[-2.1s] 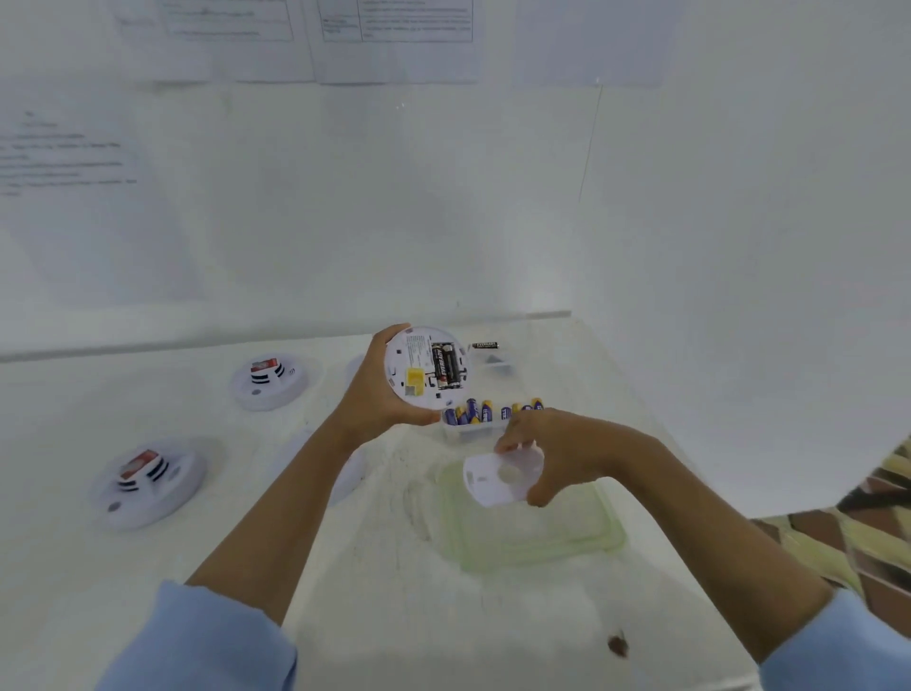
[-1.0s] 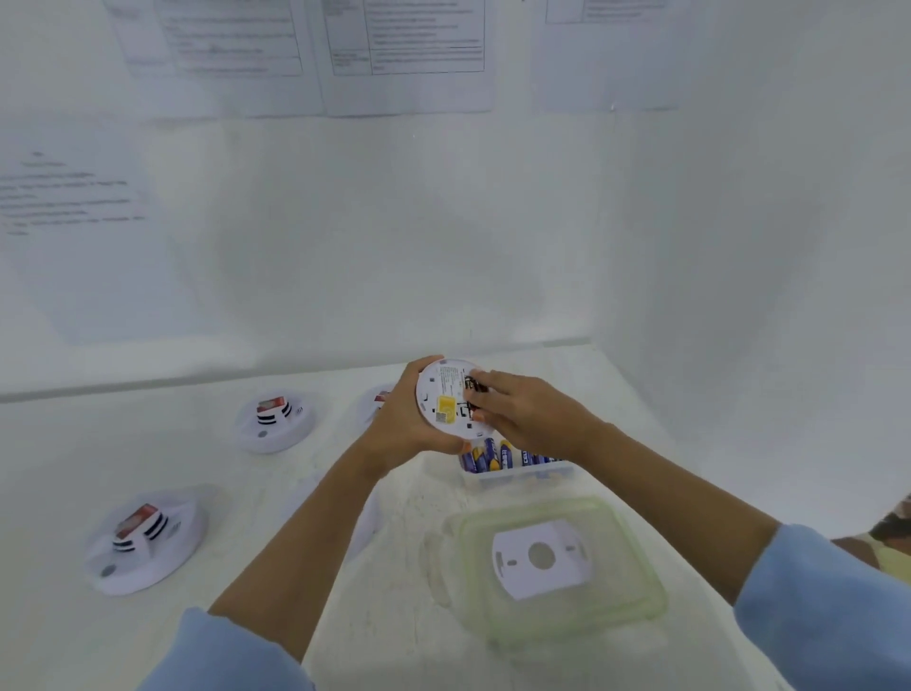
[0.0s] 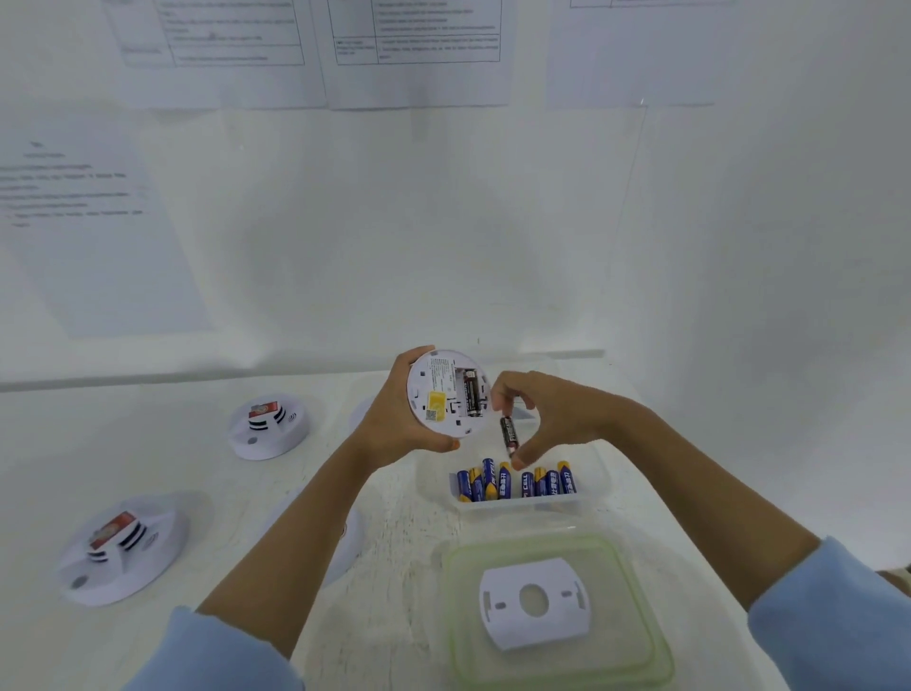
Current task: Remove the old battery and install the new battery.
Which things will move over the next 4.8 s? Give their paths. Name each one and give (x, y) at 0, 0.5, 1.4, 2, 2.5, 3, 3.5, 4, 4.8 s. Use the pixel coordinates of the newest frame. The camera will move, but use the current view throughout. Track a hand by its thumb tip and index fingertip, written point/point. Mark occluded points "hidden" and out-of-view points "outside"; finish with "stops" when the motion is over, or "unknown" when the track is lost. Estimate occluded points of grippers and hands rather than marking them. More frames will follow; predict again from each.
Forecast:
round white smoke detector: (448, 393) (466, 388) (435, 373) (442, 371) (444, 370) (439, 378) (455, 374) (440, 375) (452, 378)
black AA battery: (510, 435) (502, 479) stops
black AA battery: (471, 392) (482, 386) (537, 483) stops
black AA battery: hidden hidden hidden (505, 391) (476, 350) (459, 381) (470, 370) (451, 373) (467, 377)
black AA battery: (503, 390) (503, 390) (503, 390) (503, 390) (503, 390) (503, 390) (503, 390) (497, 391) (484, 359)
left hand: (457, 448)/(439, 357) (483, 441)/(455, 351) (457, 420)/(423, 339) (458, 416)/(430, 337) (462, 423)/(434, 341) (457, 435)/(435, 347) (461, 429)/(454, 347) (445, 425)/(432, 347) (460, 431)/(447, 347)
right hand: (511, 465)/(498, 415) (477, 383)/(489, 369) (523, 385)/(520, 377) (510, 394)/(501, 394) (475, 360)/(473, 346) (466, 397)/(453, 377) (466, 383)/(455, 335) (510, 397)/(491, 383) (493, 368)/(488, 342)

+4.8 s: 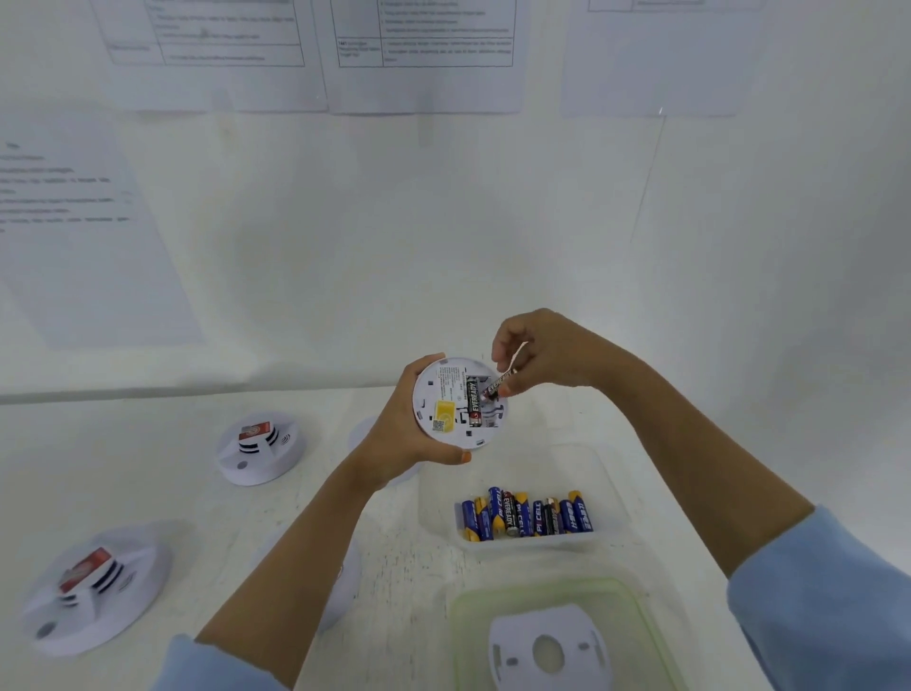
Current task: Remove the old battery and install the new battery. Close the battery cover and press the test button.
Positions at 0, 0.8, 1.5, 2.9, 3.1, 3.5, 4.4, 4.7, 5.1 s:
round white smoke detector: (458, 403) (459, 409) (462, 405) (462, 396) (465, 392) (465, 418) (447, 560) (463, 525) (478, 456)
white plastic battery cover plate: (549, 654) (549, 654) (549, 654) (549, 654) (549, 654) (549, 654) (542, 618) (512, 501) (485, 444)
black AA battery: (474, 402) (473, 407) (477, 404) (476, 392) (480, 389) (479, 415) (465, 556) hidden hidden
black AA battery: (494, 385) (487, 404) (490, 404) (489, 394) (494, 390) (494, 420) (488, 586) hidden hidden
left hand: (466, 462)/(453, 369) (469, 468)/(450, 375) (475, 463)/(454, 368) (474, 458)/(448, 362) (481, 454)/(454, 356) (477, 490)/(454, 378) (462, 666)/(432, 496) (481, 616)/(456, 467) (503, 537)/(474, 405)
right hand: (503, 394)/(498, 365) (481, 391)/(480, 372) (487, 396)/(473, 384) (489, 383)/(480, 363) (497, 377)/(485, 356) (496, 414)/(485, 375) (571, 687)/(541, 583) (518, 567)/(498, 477) (486, 489)/(466, 410)

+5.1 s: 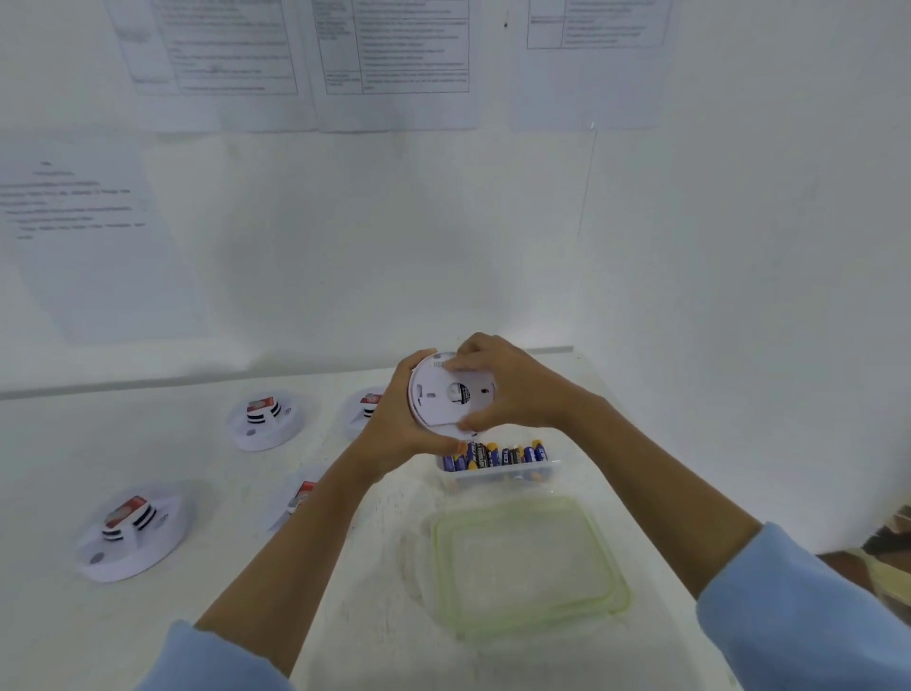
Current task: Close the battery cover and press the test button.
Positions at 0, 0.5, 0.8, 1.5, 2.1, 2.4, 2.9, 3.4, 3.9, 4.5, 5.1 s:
round white smoke detector: (450, 396) (452, 381) (449, 375) (395, 386) (128, 412) (130, 418) (143, 420) (145, 419) (147, 420) (140, 424) (138, 424)
white plastic battery cover plate: (457, 393) (457, 378) (455, 371) hidden hidden hidden hidden hidden hidden hidden hidden
left hand: (470, 454)/(446, 359) (465, 430)/(448, 345) (472, 424)/(442, 343) (416, 427)/(377, 327) (107, 443)/(111, 386) (114, 439)/(116, 393) (124, 443)/(136, 395) (127, 438)/(132, 395) (129, 438)/(141, 396) (120, 435)/(140, 400) (116, 438)/(139, 401)
right hand: (457, 422)/(440, 365) (459, 406)/(443, 359) (454, 394)/(443, 350) (386, 384)/(398, 351) (135, 433)/(171, 381) (118, 446)/(166, 392) (121, 449)/(179, 395) (134, 442)/(180, 393) (134, 444)/(179, 393) (139, 437)/(162, 402) (139, 437)/(160, 402)

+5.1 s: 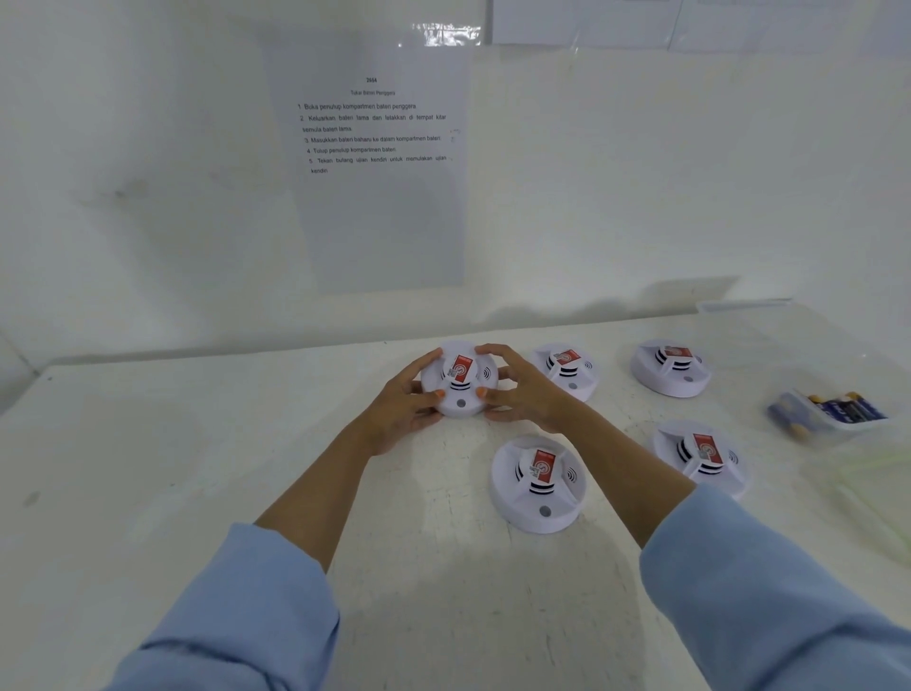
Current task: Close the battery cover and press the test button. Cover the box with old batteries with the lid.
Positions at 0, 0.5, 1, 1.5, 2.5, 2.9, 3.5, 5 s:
left hand: (448, 393)/(445, 354) (446, 393)/(445, 355) (445, 394)/(444, 355) (446, 393)/(444, 356) (448, 389)/(445, 353) (439, 393)/(439, 359) (444, 370)/(445, 357) (858, 508)/(870, 478)
right hand: (474, 392)/(474, 355) (473, 392)/(474, 355) (473, 391)/(473, 355) (473, 390)/(472, 354) (474, 390)/(475, 355) (469, 399)/(468, 363) (490, 374)/(488, 350) outside

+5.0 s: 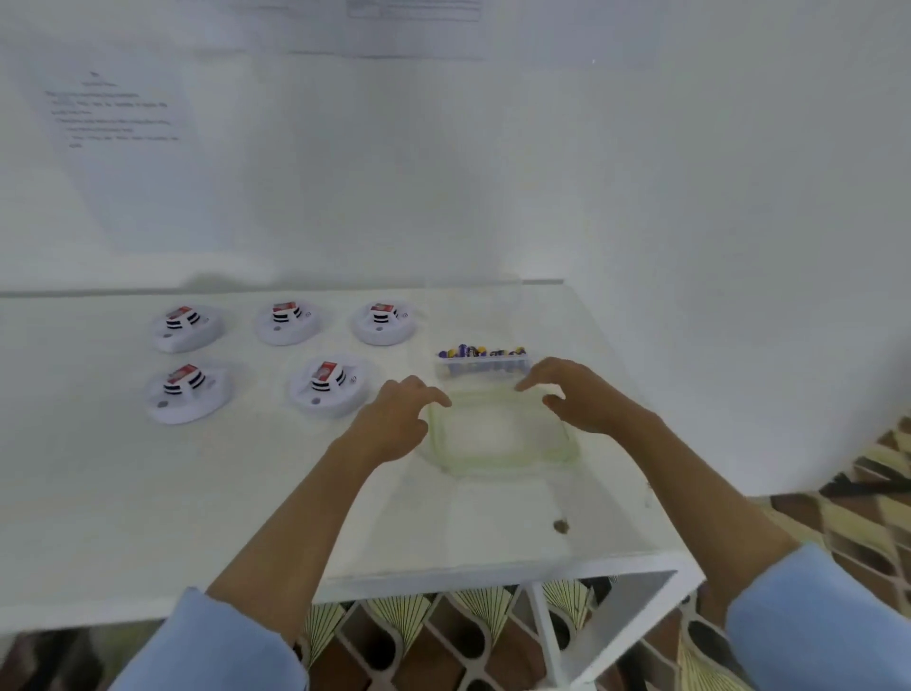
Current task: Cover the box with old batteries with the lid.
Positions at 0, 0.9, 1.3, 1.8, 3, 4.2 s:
clear green-rimmed box lid: (500, 429) (494, 345) (478, 272) (475, 292) stops
left hand: (413, 418)/(447, 400) (428, 350)/(428, 351) (435, 270)/(428, 270) (437, 282)/(421, 286) (435, 285)/(408, 282) (434, 289)/(411, 282)
right hand: (553, 397)/(518, 387) (575, 346)/(578, 341) (528, 253)/(528, 265) (513, 283)/(522, 283) (509, 274)/(518, 279) (509, 288)/(517, 285)

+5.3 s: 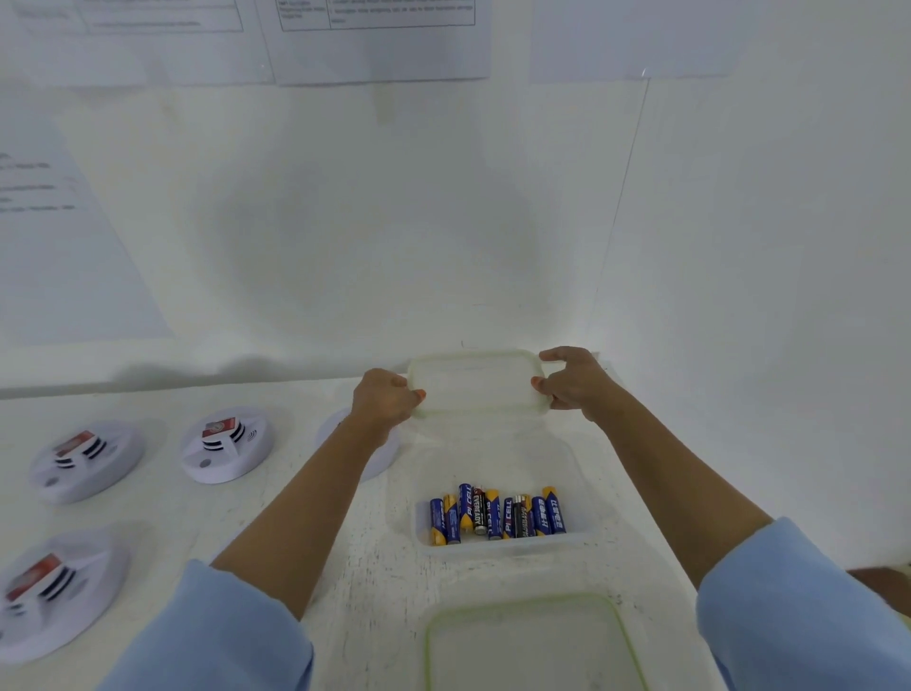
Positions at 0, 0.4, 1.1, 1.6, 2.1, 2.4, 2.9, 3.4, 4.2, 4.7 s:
clear green-rimmed box lid: (532, 651) (532, 651) (532, 651) (532, 651) (532, 651) (532, 651) (541, 646) (502, 463) (496, 481) (494, 482)
left hand: (422, 394)/(413, 393) (468, 429)/(467, 369) (476, 416)/(470, 375) (463, 413)/(466, 376) (472, 594)/(488, 553) outside/(448, 662) outside (408, 471)/(396, 493) (411, 487)/(416, 472) (416, 475)/(389, 481)
right hand: (531, 381)/(541, 358) (473, 350)/(470, 339) (475, 359)/(473, 358) (507, 393)/(493, 363) (568, 579)/(543, 516) (703, 683)/(596, 620) outside (583, 448)/(592, 439) (570, 482)/(561, 465) (564, 470)/(592, 482)

